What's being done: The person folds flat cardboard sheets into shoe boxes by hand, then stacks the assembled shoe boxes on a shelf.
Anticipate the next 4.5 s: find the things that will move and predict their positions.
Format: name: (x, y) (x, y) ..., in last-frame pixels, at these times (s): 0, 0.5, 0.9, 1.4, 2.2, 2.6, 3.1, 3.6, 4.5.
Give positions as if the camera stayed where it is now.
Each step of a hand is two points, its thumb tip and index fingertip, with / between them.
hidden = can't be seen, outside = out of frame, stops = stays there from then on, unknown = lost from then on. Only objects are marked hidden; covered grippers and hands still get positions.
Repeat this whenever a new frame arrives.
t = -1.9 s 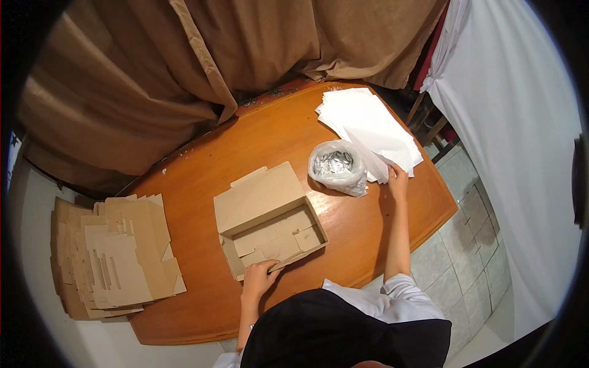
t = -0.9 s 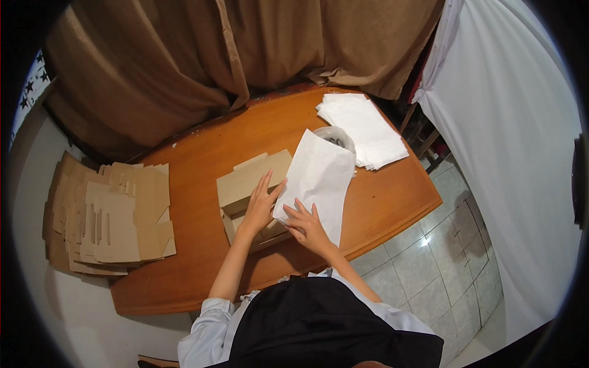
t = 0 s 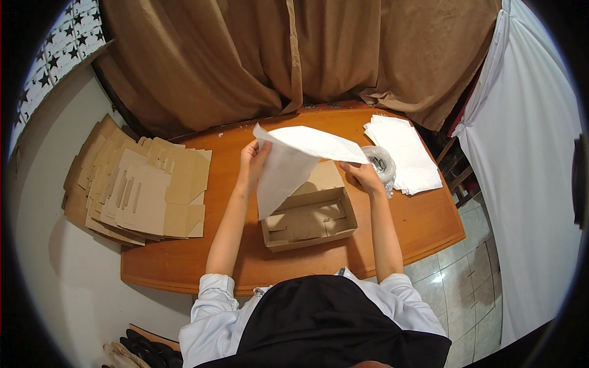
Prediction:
white tissue paper sheet: (299, 156) (295, 160) (307, 206) (311, 207) (307, 221) (305, 225) (306, 233) (306, 228) (306, 220)
left hand: (270, 140)/(276, 143) (255, 151)/(259, 153) (277, 200)/(266, 184) (289, 215)/(279, 184) (296, 232)/(301, 226) (293, 246)/(307, 226) (281, 253)/(304, 221) (295, 249)/(300, 234) (294, 244)/(306, 227)
right hand: (341, 165)/(341, 150) (340, 147)/(337, 150) (336, 189)/(340, 189) (335, 196)/(339, 185) (316, 239)/(310, 226) (318, 244)/(306, 231) (335, 233)/(320, 216) (327, 238)/(330, 234) (332, 232)/(323, 230)

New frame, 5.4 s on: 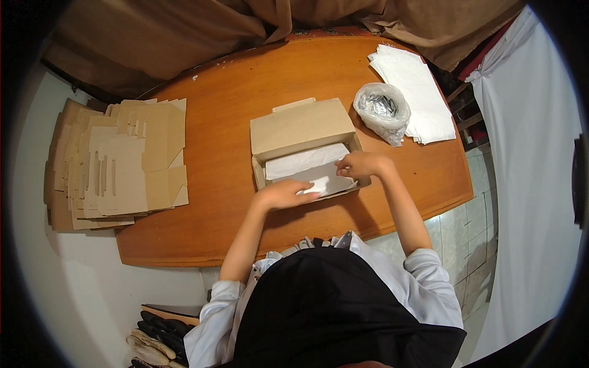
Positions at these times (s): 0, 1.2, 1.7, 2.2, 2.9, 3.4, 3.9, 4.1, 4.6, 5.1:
small silica gel packet: hidden hidden hidden hidden hidden hidden (367, 115) (328, 181) stops
left hand: (314, 195)/(308, 185) (288, 199)/(290, 187) (284, 202)/(278, 196) (277, 187)/(274, 178) (288, 200)/(310, 174) (290, 201)/(312, 175) (292, 196)/(314, 175) (295, 194)/(312, 172) (284, 182)/(257, 163) (268, 143)/(245, 136)
right hand: (342, 175)/(338, 169) (336, 185)/(326, 172) (344, 188)/(340, 178) (333, 173)/(334, 160) (357, 116)/(361, 114) (378, 111)/(379, 106) (372, 118)/(372, 112) (355, 145)/(359, 133) (349, 152)/(359, 128) (346, 156)/(357, 131)

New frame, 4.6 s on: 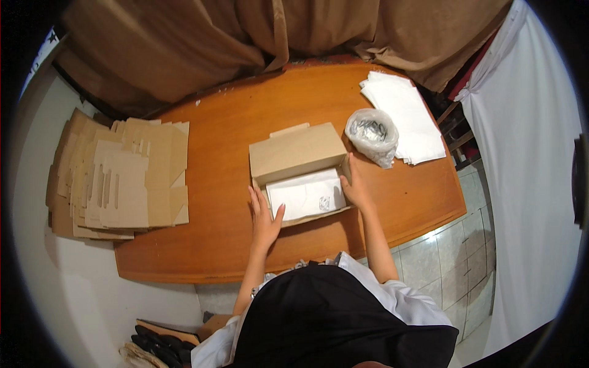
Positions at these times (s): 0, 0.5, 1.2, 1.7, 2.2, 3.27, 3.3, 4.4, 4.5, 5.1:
brown cardboard shoe box: (302, 172) (302, 167) (309, 186) (304, 191) (306, 192) (306, 192) (308, 194) (195, 327) outside hidden
left hand: (283, 203)/(258, 184) (269, 166)/(248, 159) (261, 174)/(265, 172) (300, 229)/(293, 202) (300, 226)/(295, 199) (296, 225)/(297, 205) (295, 225)/(297, 205) (261, 347)/(215, 357) outside unknown
right hand: (345, 176)/(354, 153) (341, 180)/(352, 156) (358, 169)/(350, 163) (331, 218)/(335, 190) (337, 219)/(334, 196) (338, 195)/(336, 183) (338, 187)/(337, 173) (248, 332)/(223, 315) outside/(217, 360) unknown

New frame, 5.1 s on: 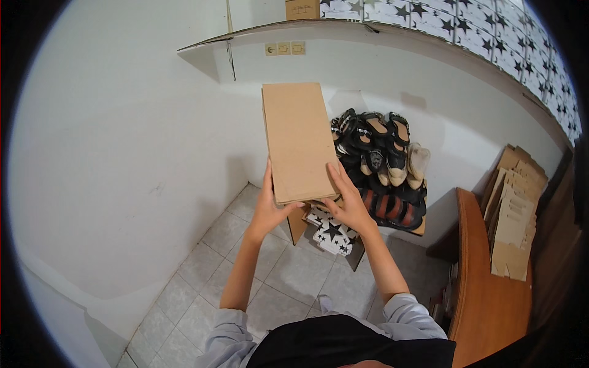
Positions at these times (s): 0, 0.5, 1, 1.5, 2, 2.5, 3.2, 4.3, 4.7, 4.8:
brown cardboard shoe box: (300, 142) (277, 82) (256, 40) (249, 22) (272, 13) (281, 13) stops
left hand: (304, 202)/(270, 158) (287, 134)/(255, 112) (255, 67)/(230, 56) (243, 16)/(235, 11) (267, 6)/(263, 3) (276, 7)/(265, 3) outside outside outside outside
right hand: (322, 199)/(331, 160) (309, 125)/(302, 98) (274, 62)/(270, 49) (256, 14)/(258, 5) (282, 5)/outside (291, 7)/outside outside outside outside outside

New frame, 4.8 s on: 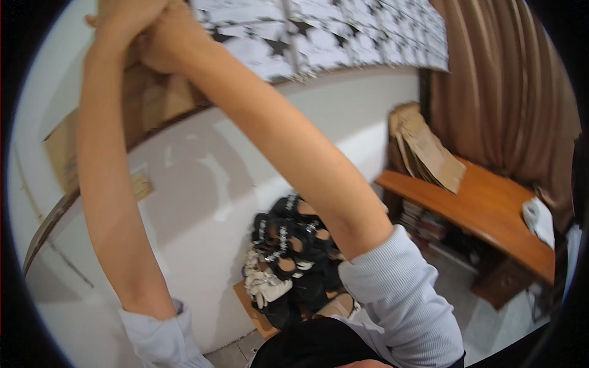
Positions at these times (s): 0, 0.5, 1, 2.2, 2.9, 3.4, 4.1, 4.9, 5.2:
foldable brown cardboard shoe box: (434, 158) (434, 158) (434, 158) (455, 173) (496, 199) (501, 198) (503, 201) (505, 205) (502, 207)
left hand: outside (391, 201)/(389, 172) (466, 250)/(466, 232) (456, 206)/(453, 199) (480, 222)/(482, 214) (478, 180)/(479, 185) (484, 192)/(482, 189) (493, 208)/(492, 195) (494, 197)/(489, 192)
right hand: (141, 45)/outside (390, 210)/(399, 176) (467, 250)/(470, 231) (463, 214)/(467, 205) (486, 226)/(489, 220) (497, 218)/(495, 209) (507, 211)/(510, 202) (519, 209)/(524, 207) (507, 212)/(518, 203)

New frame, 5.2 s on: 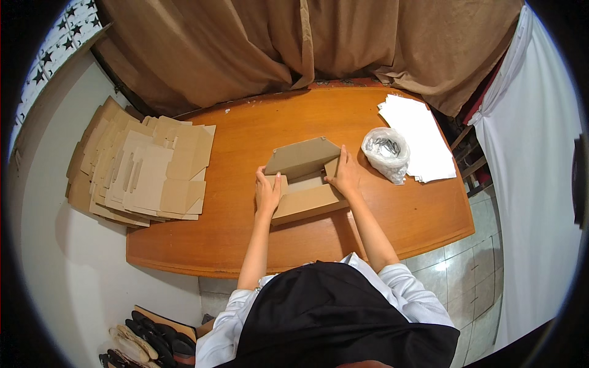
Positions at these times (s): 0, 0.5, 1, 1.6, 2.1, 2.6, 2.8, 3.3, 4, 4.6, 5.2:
foldable brown cardboard shoe box: (306, 182) (309, 189) (308, 189) (306, 198) (317, 167) (314, 173) (314, 173) (318, 178) (317, 171) (280, 162) (325, 144)
white tissue paper sheet: hidden hidden hidden hidden hidden (425, 139) (425, 139) (423, 138) (392, 144) (326, 177) (319, 182)
left hand: (281, 175)/(268, 167) (284, 177)/(269, 170) (285, 178)/(265, 168) (277, 185)/(266, 178) (273, 187)/(261, 182) (282, 227)/(274, 212) (272, 202)/(265, 192) (286, 222)/(272, 188) (312, 189)/(306, 178) (289, 197)/(279, 171) unknown
right hand: (325, 176)/(345, 147) (333, 166)/(343, 156) (328, 176)/(337, 155) (342, 178)/(347, 165) (368, 170)/(383, 157) (374, 206)/(372, 201) (411, 188)/(414, 181) (422, 180)/(423, 180) (362, 179)/(363, 172) (318, 208)/(316, 198) (319, 214)/(324, 213)

